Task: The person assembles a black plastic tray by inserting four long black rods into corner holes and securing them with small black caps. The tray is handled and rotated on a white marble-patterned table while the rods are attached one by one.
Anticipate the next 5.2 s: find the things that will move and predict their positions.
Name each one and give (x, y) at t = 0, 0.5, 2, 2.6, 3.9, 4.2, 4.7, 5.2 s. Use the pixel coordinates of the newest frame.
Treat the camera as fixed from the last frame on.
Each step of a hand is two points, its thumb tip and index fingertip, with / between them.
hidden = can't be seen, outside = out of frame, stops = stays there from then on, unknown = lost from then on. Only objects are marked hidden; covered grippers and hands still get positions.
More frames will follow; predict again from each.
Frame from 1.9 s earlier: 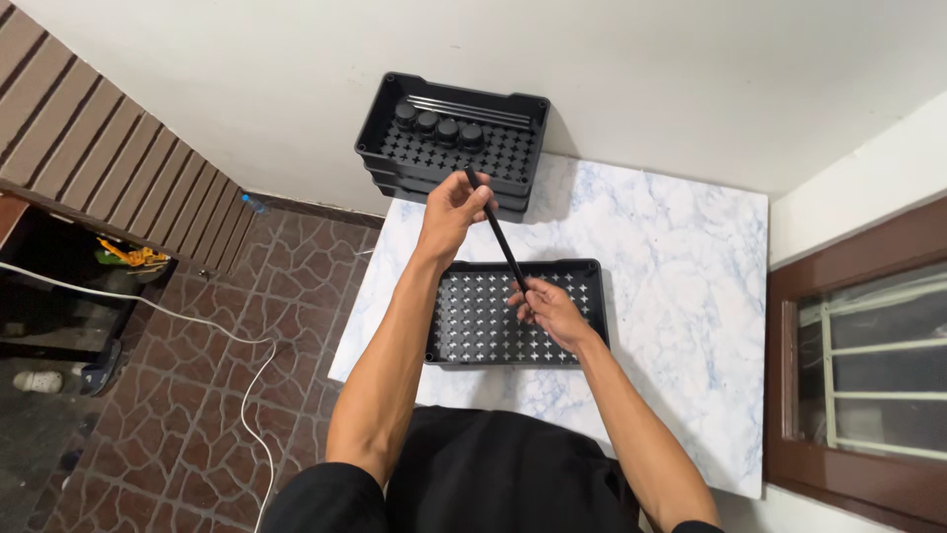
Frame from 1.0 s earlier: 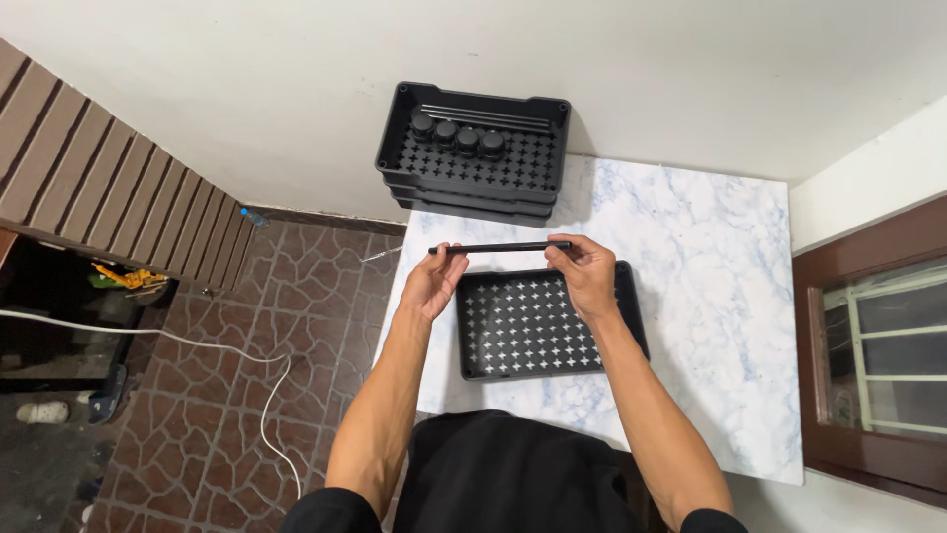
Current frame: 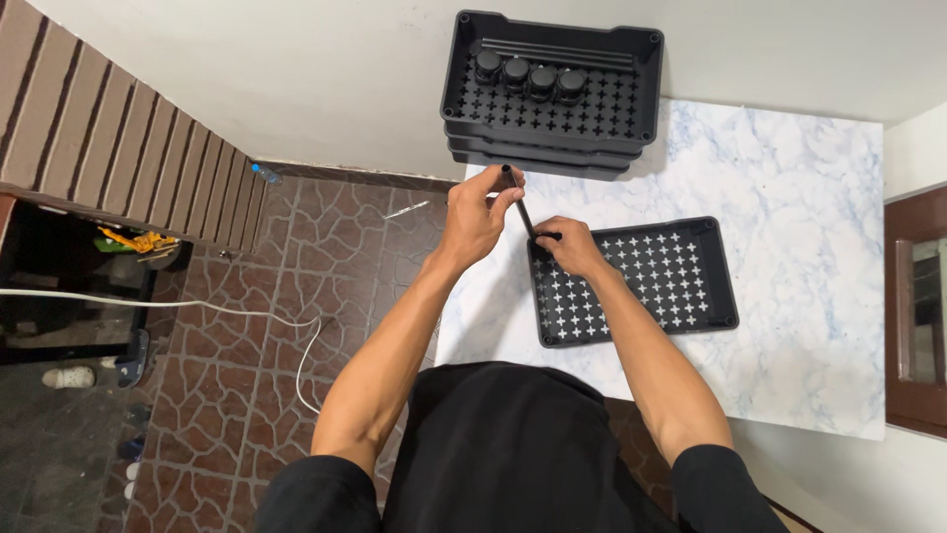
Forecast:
long black rod: (521, 207) (546, 210) (555, 216) stops
left hand: (519, 189)/(518, 179) (554, 205)/(562, 189) (569, 213)/(574, 188) (573, 217)/(568, 196) (565, 218)/(565, 201) stops

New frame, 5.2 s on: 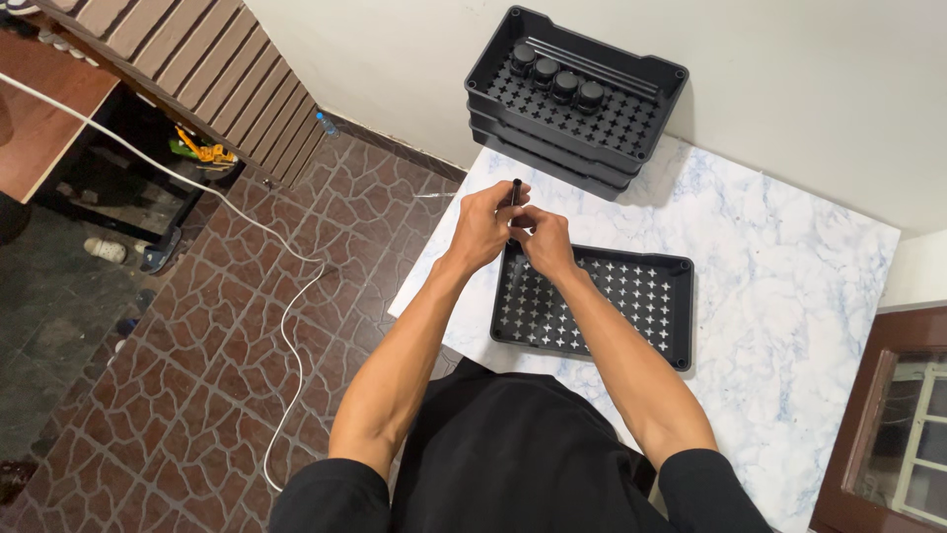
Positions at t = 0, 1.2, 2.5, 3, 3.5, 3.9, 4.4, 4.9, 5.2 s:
left hand: (516, 205)/(524, 189) (519, 208)/(527, 193) (528, 217)/(526, 197) (520, 218)/(517, 194) (518, 220)/(519, 203) stops
right hand: (511, 229)/(512, 218) (514, 230)/(513, 220) (517, 235)/(511, 225) (530, 225)/(531, 196) (511, 198)/(508, 183) (509, 199)/(509, 184) (510, 199)/(510, 186) (511, 200)/(511, 187) (510, 204)/(517, 188)

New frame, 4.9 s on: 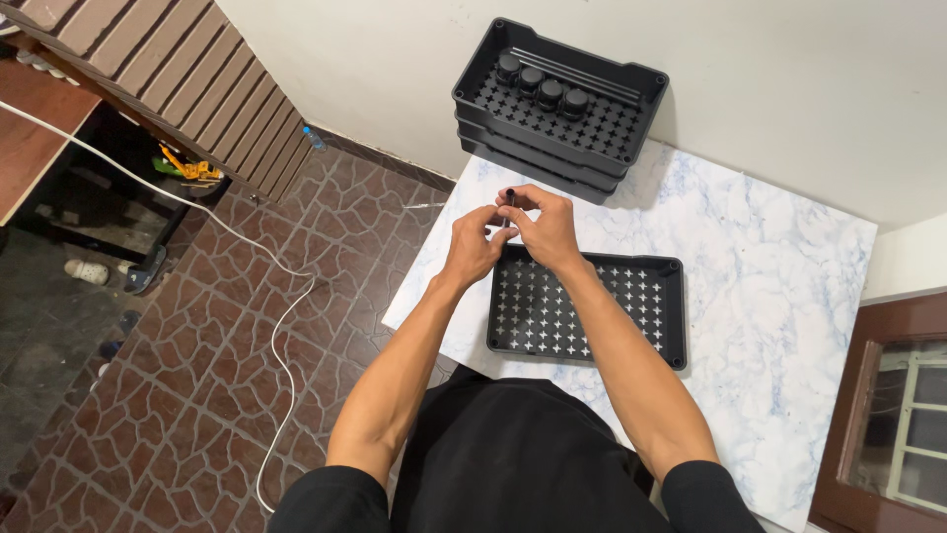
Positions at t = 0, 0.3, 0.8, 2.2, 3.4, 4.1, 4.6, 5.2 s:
left hand: (509, 230)/(505, 215) (508, 232)/(508, 215) (521, 202)/(511, 186) (517, 203)/(515, 190) (520, 211)/(514, 190) (521, 209)/(514, 185) (517, 207)/(513, 196) (513, 207)/(510, 199)
right hand: (501, 209)/(502, 195) (501, 213)/(507, 197) (506, 232)/(505, 218) stops

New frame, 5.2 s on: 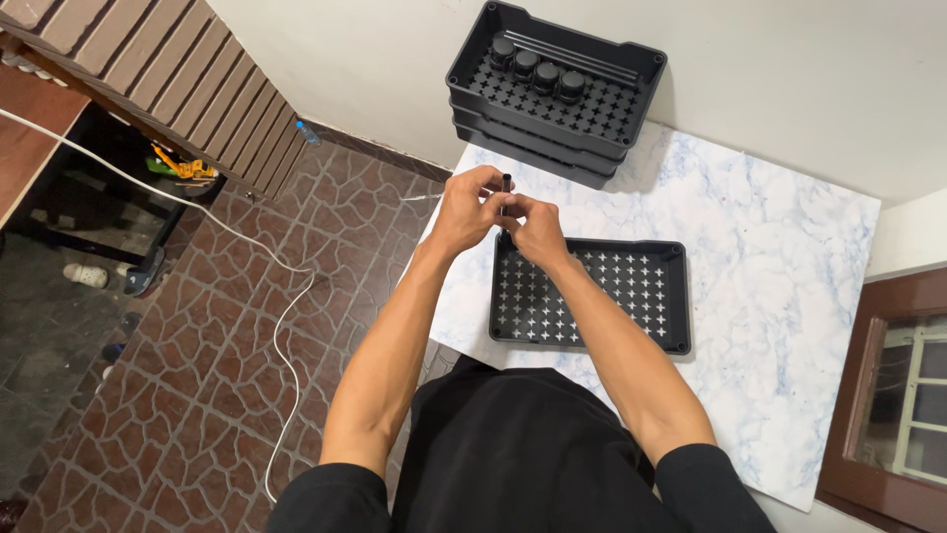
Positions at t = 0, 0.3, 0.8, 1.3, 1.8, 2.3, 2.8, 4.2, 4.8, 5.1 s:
long black rod: (506, 204) (508, 205) (505, 208) (508, 176) stops
long black rod: hidden hidden hidden hidden hidden hidden (571, 60) (577, 64) (574, 53) (574, 40)
black perforated plastic tray: (590, 293) (590, 293) (590, 293) (590, 293) (585, 300) (577, 288) (569, 280) stops
left hand: (510, 194)/(506, 187) (512, 196)/(503, 176) (506, 196)/(504, 184) (507, 226)/(497, 201) (493, 261)/(494, 236) (492, 231)/(490, 211) (485, 211)/(488, 196) (549, 72)/(562, 64) (536, 56)/(552, 34) (536, 28)/(537, 12)
right hand: (498, 216)/(500, 204) (501, 217)/(499, 205) (497, 219)/(503, 211) (529, 241)/(534, 233) (691, 270)/(703, 264) (672, 293)/(676, 293) (667, 287)/(684, 279) (607, 111)/(611, 73) (630, 97)/(627, 73) (627, 79)/(622, 70)

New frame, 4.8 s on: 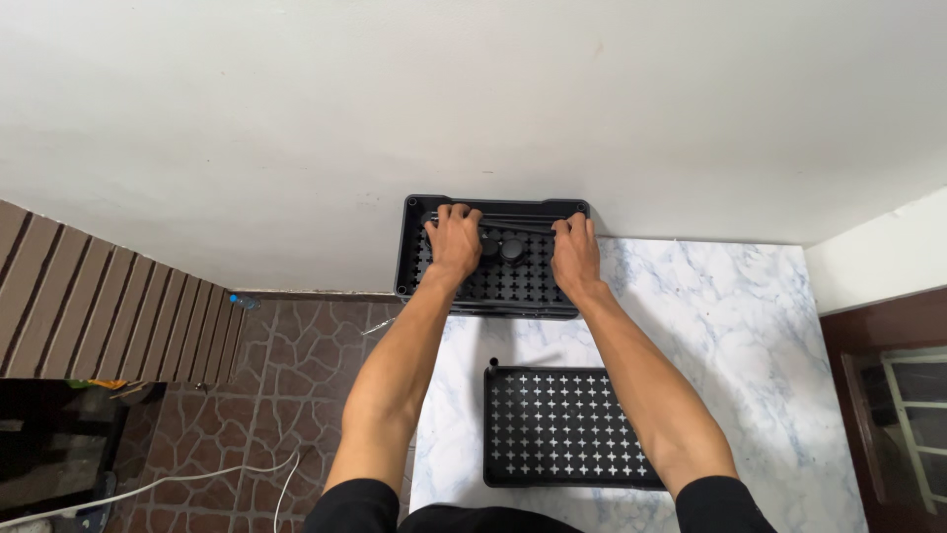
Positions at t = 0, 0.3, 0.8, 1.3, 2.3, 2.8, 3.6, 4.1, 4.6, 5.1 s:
long black rod: (503, 225) (506, 231) (500, 281) (552, 370) (607, 411) (601, 400) (623, 404) (708, 388) (721, 358) (703, 361)
left hand: (469, 240)/(477, 216) (469, 239)/(465, 224) (434, 277)/(425, 268) (482, 418)/(492, 406) (567, 453)/(574, 444) (571, 455)/(571, 431) (573, 437)/(569, 422) (643, 442)/(636, 429) (696, 393)/(694, 382) (691, 390)/(689, 377)
right hand: (568, 249)/(556, 229) (565, 248)/(557, 241) (591, 289)/(587, 274) (642, 329)/(634, 306) (656, 407)/(646, 380) (670, 363)/(665, 359) (705, 382)/(696, 377) (778, 358)/(758, 345) (735, 364)/(727, 351) (717, 369)/(708, 356)

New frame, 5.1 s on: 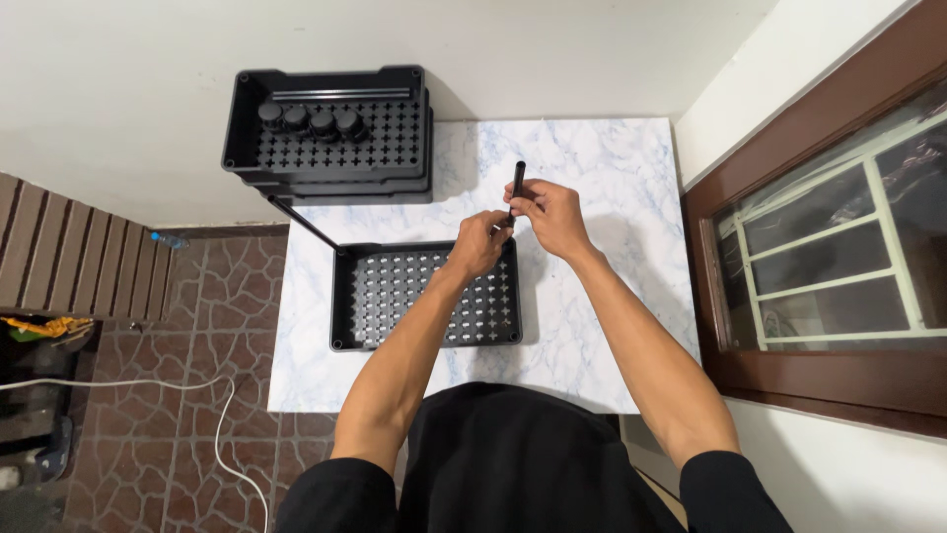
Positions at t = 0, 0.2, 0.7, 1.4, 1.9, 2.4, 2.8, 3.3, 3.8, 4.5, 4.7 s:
left hand: (509, 231)/(510, 220) (508, 231)/(510, 219) (504, 233)/(511, 221) (524, 200)/(515, 173) (525, 194)/(522, 179) (518, 194)/(520, 172) (525, 201)/(522, 184) (518, 195)/(530, 179) (520, 206)/(524, 197) (522, 205)/(527, 197) (528, 208)/(525, 188)
right hand: (516, 200)/(509, 190) (513, 203)/(507, 193) (510, 210)/(509, 201) (512, 214)/(509, 207) (513, 215)/(512, 198) (512, 215)/(516, 199) (515, 217)/(513, 206) (515, 220)/(513, 215) (514, 222)/(516, 211) (513, 228)/(514, 216) (519, 228)/(511, 218)

